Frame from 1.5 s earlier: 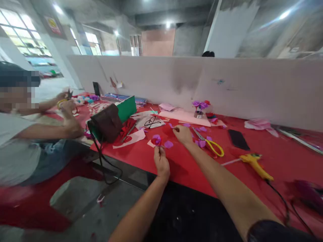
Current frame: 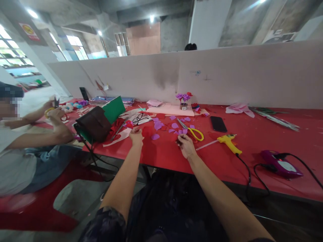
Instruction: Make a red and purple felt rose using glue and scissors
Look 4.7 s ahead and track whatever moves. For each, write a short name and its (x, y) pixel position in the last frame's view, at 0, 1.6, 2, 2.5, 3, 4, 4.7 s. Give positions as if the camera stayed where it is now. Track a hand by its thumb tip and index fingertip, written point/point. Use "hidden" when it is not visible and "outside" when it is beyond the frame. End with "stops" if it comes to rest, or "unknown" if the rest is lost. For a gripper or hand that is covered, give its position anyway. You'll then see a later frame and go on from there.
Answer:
red and purple felt rose: (136, 128) (142, 124) (135, 122) (160, 140) (158, 145) (161, 142) (163, 139)
red felt petal: (177, 141) (178, 141) (172, 142) (177, 144) (180, 152) stops
left hand: (142, 128)/(142, 126) (147, 132)/(144, 131) (145, 127)/(142, 128) (177, 147)/(176, 146) (177, 150)/(176, 147) (179, 151)/(175, 149) (180, 153)/(178, 150)
right hand: (177, 136)/(179, 139) (178, 140)/(179, 135) (174, 144)/(173, 140) (179, 145)/(178, 144) (183, 151)/(182, 153) stops

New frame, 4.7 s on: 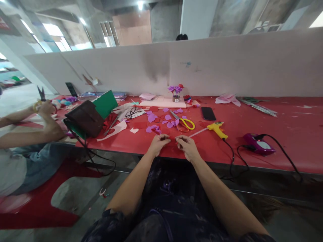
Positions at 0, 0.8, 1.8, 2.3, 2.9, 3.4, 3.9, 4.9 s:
red and purple felt rose: (156, 129) (152, 129) (157, 129) (155, 131) (155, 131) (155, 131) (155, 130) (166, 131)
red felt petal: (173, 140) (171, 137) (171, 135) (172, 136) (172, 138) (172, 138) (173, 137) (180, 143)
left hand: (172, 140)/(170, 139) (170, 135)/(169, 131) (171, 137)/(170, 133) (171, 137)/(171, 135) (171, 137)/(171, 141) (171, 137)/(171, 141) (171, 136)/(170, 141) (170, 141)/(173, 139)
right hand: (175, 138)/(176, 139) (173, 138)/(173, 140) (173, 138)/(174, 139) (173, 137)/(174, 139) (173, 138)/(174, 139) (173, 138)/(174, 139) (174, 140)/(174, 140) (183, 142)/(184, 143)

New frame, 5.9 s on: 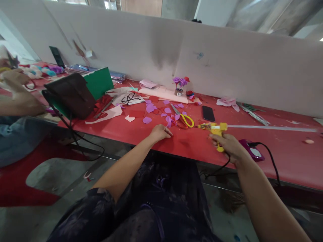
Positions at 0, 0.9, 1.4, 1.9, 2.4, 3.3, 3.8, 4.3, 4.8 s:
red and purple felt rose: (169, 124) (167, 122) (168, 122) (167, 122) (168, 122) (168, 122) (168, 122) (168, 125) (159, 122)
red felt petal: (177, 137) (177, 137) (177, 137) (177, 137) (177, 137) (177, 137) (177, 137) (172, 132) (179, 123)
yellow hot glue gun: (208, 132) (186, 139) (188, 140) (187, 139) (192, 139) (198, 138) (222, 135) (227, 136) (227, 136)
left hand: (170, 137)/(172, 135) (169, 137)/(171, 135) (169, 137)/(171, 135) (169, 137)/(171, 135) (169, 137)/(171, 135) (169, 136)/(171, 135) (169, 137)/(171, 133) (169, 136)/(168, 131) (166, 133)/(166, 129)

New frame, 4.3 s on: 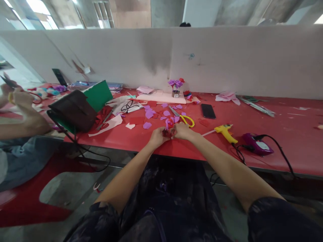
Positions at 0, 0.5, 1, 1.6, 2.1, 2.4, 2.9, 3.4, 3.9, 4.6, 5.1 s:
red and purple felt rose: (168, 127) (157, 126) (161, 140) (165, 143) (161, 145) (162, 141) (164, 145) (161, 145) (161, 137) (157, 142) (160, 147)
red felt petal: (173, 134) (178, 124) (180, 131) (185, 133) (182, 135) (181, 137) (179, 143) (173, 144) (171, 146) (175, 143) (170, 145)
left hand: (170, 138)/(169, 134) (166, 136)/(165, 132) (163, 143)/(165, 148) (169, 148)/(166, 146) (169, 150)/(168, 151) (166, 147)/(164, 145) (168, 147)/(165, 145) (166, 148)/(163, 144) (167, 149)/(162, 146) (165, 149)/(161, 147) (166, 151)/(161, 147)
right hand: (172, 139)/(171, 135) (178, 125)/(177, 123) (182, 130)/(186, 129) (186, 134)/(183, 131) (184, 135)/(181, 132) (185, 136)/(187, 135) (182, 143)/(183, 140) (173, 147)/(174, 143) (171, 150)/(174, 147) (177, 143)/(178, 144) (170, 146)/(167, 145)

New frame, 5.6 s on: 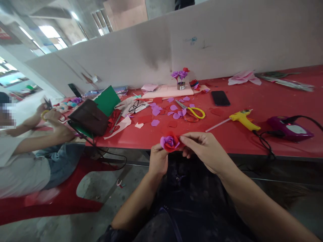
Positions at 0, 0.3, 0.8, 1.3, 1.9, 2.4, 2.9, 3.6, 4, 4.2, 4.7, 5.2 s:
red and purple felt rose: (170, 142) (171, 143) (171, 140) (171, 137) (174, 138) (175, 140) (175, 142) (182, 149) (184, 150) (180, 138) (188, 145) (192, 149)
red felt petal: (179, 140) (179, 141) (180, 143) (180, 140) (184, 139) (184, 138) (184, 139) (192, 149) (195, 150) (187, 141) (193, 152) (194, 160)
left hand: (176, 146)/(172, 142) (176, 145)/(173, 143) (178, 146)/(175, 143) (177, 145)/(173, 144) (179, 146)/(175, 144) (180, 147)/(176, 143) (180, 147)/(176, 144) (183, 151)/(182, 148) (186, 154)/(184, 152) (186, 152)/(181, 149) (189, 156)/(187, 155) (194, 160)/(192, 160)
right hand: (178, 138)/(175, 143) (180, 137)/(179, 147) (186, 130)/(177, 139) (180, 147)/(177, 144) (181, 146)/(182, 150) (183, 145)/(184, 155) (185, 148)/(181, 151) (184, 153)/(182, 152) (185, 155)/(182, 156) (182, 152)/(180, 150) (185, 156)/(186, 154) (187, 163)/(188, 159)

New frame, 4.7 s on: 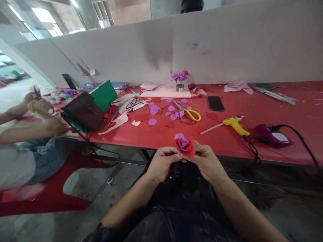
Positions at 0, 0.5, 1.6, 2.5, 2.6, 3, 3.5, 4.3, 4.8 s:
red and purple felt rose: (184, 145) (188, 149) (181, 139) (179, 138) (180, 138) (200, 138) (190, 137) (170, 136) (164, 132)
red felt petal: (189, 152) (190, 159) (189, 141) (186, 139) (187, 139) (196, 132) (196, 137) (175, 138) (167, 131)
left hand: (185, 155)/(183, 154) (190, 159)/(187, 159) (183, 151)/(179, 148) (182, 149)/(178, 147) (181, 150)/(179, 147) (185, 148)/(188, 139) (182, 150)/(187, 139) (177, 144)/(177, 141) (168, 139)/(166, 137)
right hand: (181, 155)/(182, 153) (182, 161)/(184, 158) (184, 150)/(184, 140) (176, 147)/(178, 150) (177, 146)/(178, 148) (191, 147)/(191, 145) (184, 146)/(182, 141) (176, 150)/(172, 146) (224, 125)/(235, 124)

